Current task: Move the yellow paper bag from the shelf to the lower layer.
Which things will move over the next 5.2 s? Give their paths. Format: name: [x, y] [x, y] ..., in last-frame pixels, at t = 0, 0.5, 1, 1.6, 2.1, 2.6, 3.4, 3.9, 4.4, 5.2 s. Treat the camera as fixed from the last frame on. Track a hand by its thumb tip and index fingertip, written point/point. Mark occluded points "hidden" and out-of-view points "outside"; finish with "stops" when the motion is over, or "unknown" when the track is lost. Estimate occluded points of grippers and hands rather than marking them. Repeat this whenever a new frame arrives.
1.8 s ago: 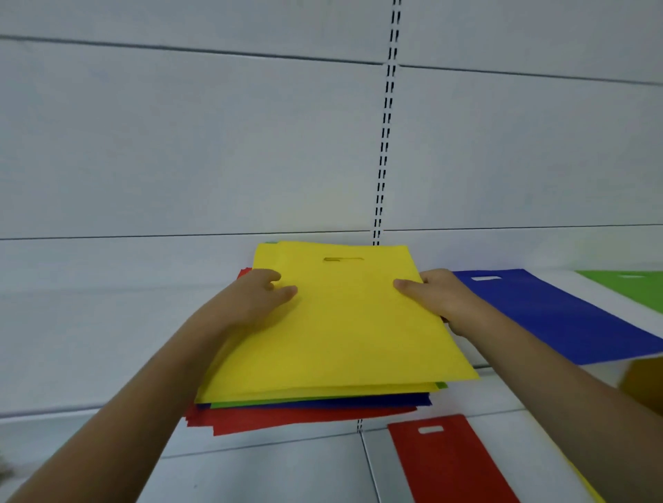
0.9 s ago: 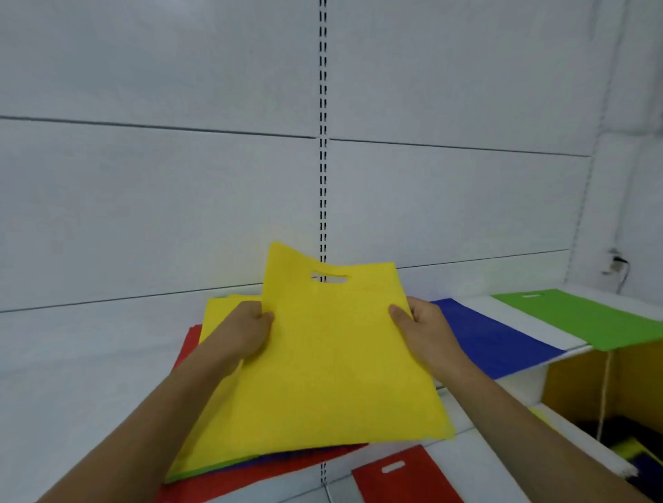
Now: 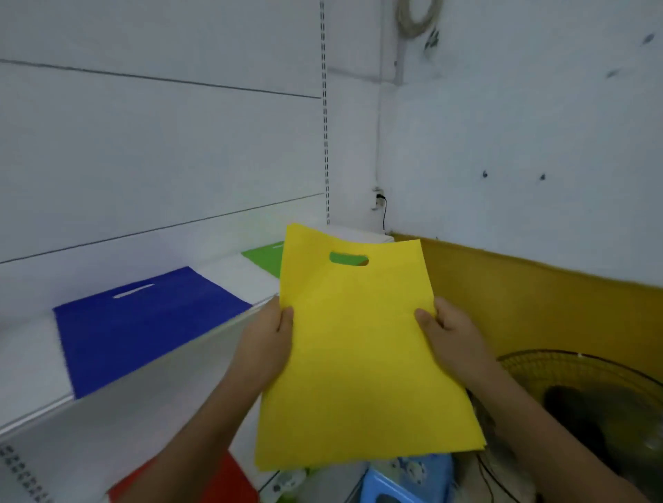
yellow bags with cut-out handle: [360, 351] [400, 337] [350, 357] [336, 371] [333, 368] outside stops
left hand: [288, 302]/[294, 301] [334, 352]/[336, 364] [308, 378]/[304, 383] [296, 394]/[287, 396] [295, 386]/[275, 383] [239, 382]/[232, 379] outside outside outside outside
right hand: [418, 308]/[413, 317] [420, 337]/[412, 337] [361, 346]/[360, 343] [344, 362]/[351, 356] [334, 358]/[336, 348] [288, 359]/[280, 357] outside outside outside outside

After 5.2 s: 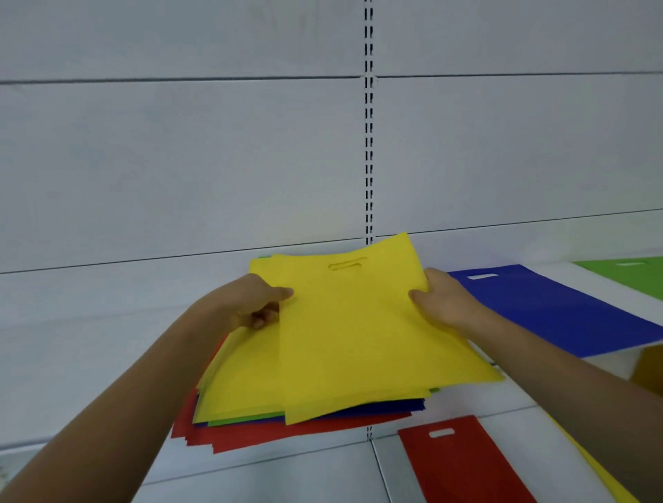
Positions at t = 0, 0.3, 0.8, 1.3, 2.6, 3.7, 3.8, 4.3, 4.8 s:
yellow bags with cut-out handle: [363, 327] [356, 311] [339, 311] [408, 334] outside [618, 463] [615, 460] [586, 437] [586, 437]
left hand: [291, 294]/[281, 305] [300, 289]/[296, 295] [282, 288]/[290, 284] [348, 280]/[340, 286] outside [586, 441]/[579, 441] [586, 440]/[576, 438] [616, 425]/[603, 413] [603, 475]/[597, 459]
right hand: [411, 287]/[411, 283] [405, 273]/[409, 270] [396, 301]/[413, 307] [483, 315]/[495, 322] outside [662, 441]/outside [662, 440]/outside outside/[655, 410] outside

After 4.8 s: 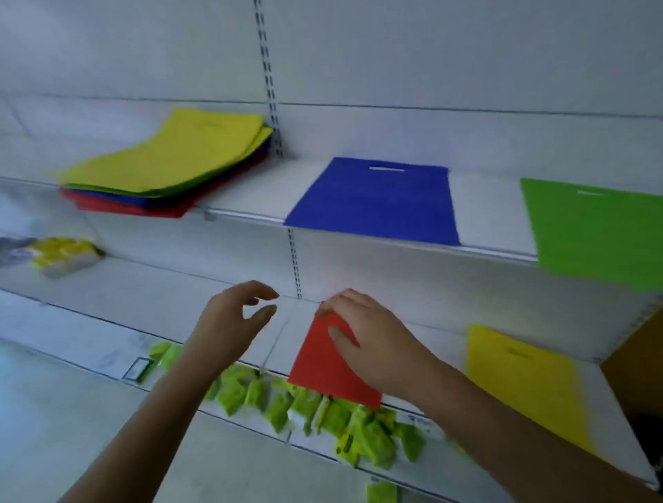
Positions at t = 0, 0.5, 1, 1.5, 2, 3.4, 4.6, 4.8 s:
yellow bags with cut-out handle: [176, 154] [176, 154] [199, 175] [207, 175] [208, 172] [188, 166] [154, 181] [227, 224]
left hand: [274, 306]/[277, 296] [52, 166]/[58, 160] [126, 134]/[128, 137] [154, 147]/[157, 143] [151, 137]/[158, 139] [149, 124]/[161, 122] [118, 107]/[133, 105] [186, 136]/[204, 133]
right hand: [331, 324]/[315, 310] [187, 159]/[186, 155] [211, 142]/[240, 149] [233, 155]/[233, 155] [235, 145]/[246, 156] [230, 144]/[236, 158] [217, 165]/[235, 171] [306, 220]/[328, 229]

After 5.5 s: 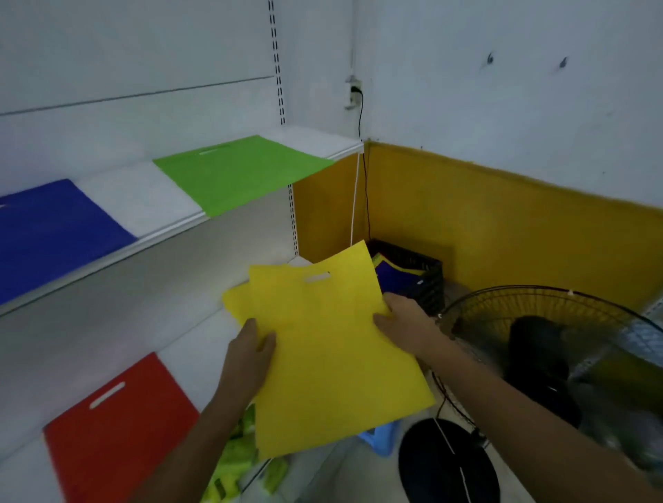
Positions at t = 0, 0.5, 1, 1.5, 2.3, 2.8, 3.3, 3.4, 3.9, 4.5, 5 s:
yellow bags with cut-out handle: [329, 353] [292, 318] [279, 321] [280, 324] [274, 318] stops
left hand: [272, 331]/[263, 339] [256, 314]/[251, 321] [255, 325]/[249, 327] [256, 322]/[237, 315] outside unknown
right hand: [374, 312]/[371, 304] [324, 281]/[326, 279] [307, 284]/[309, 285] [308, 291]/[310, 277] outside outside outside outside outside outside outside

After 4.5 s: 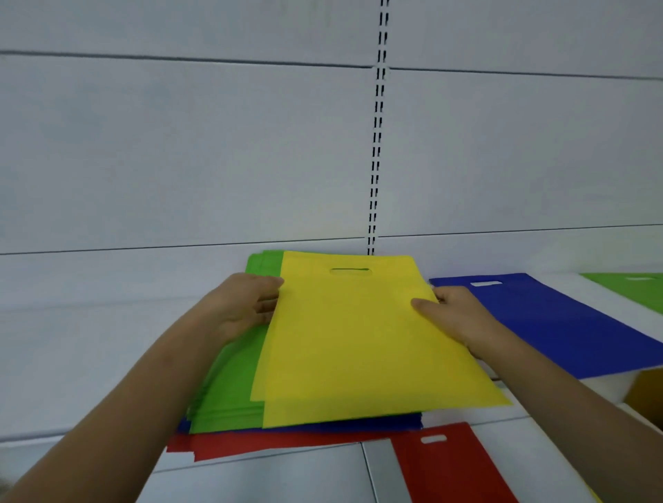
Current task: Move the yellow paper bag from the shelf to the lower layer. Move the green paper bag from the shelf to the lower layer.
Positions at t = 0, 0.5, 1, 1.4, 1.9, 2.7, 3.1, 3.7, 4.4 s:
yellow bags with cut-out handle: [363, 337] [355, 320] [400, 357] [633, 448] outside [661, 486] [595, 475] [587, 496] [562, 444]
left hand: [285, 284]/[286, 287] [291, 255]/[295, 254] [341, 291]/[339, 281] [598, 360]/[576, 342] outside [661, 452]/[646, 457] [594, 451]/[594, 454] [588, 456]/[560, 437] [617, 452]/[595, 438]
right hand: [412, 299]/[415, 311] [412, 288]/[406, 291] [471, 308]/[469, 302] outside outside outside outside outside outside

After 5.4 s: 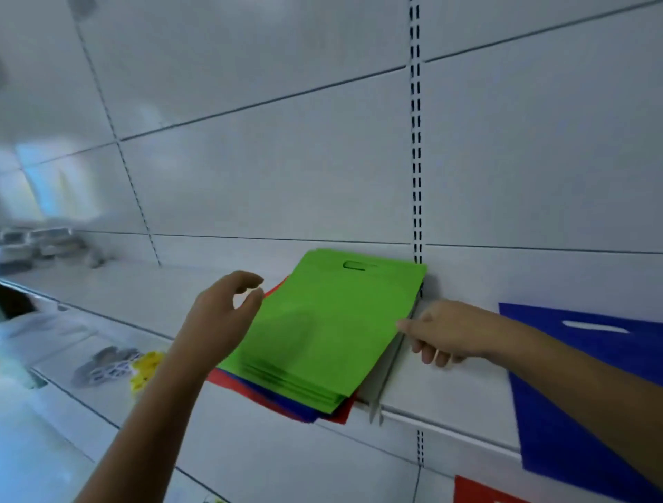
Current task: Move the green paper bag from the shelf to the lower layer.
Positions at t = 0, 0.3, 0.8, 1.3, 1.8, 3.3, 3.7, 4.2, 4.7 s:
green bag with cut-out handle: [326, 322] [317, 328] [333, 319] [337, 322] [349, 323] hidden hidden outside outside
left hand: [259, 292]/[265, 283] [277, 296]/[276, 284] [280, 315]/[293, 299] [286, 303]/[291, 291] [294, 294]/[298, 284] unknown
right hand: [395, 321]/[417, 353] [359, 330]/[383, 359] [393, 322]/[398, 330] [395, 326]/[402, 343] [402, 326]/[402, 333] unknown

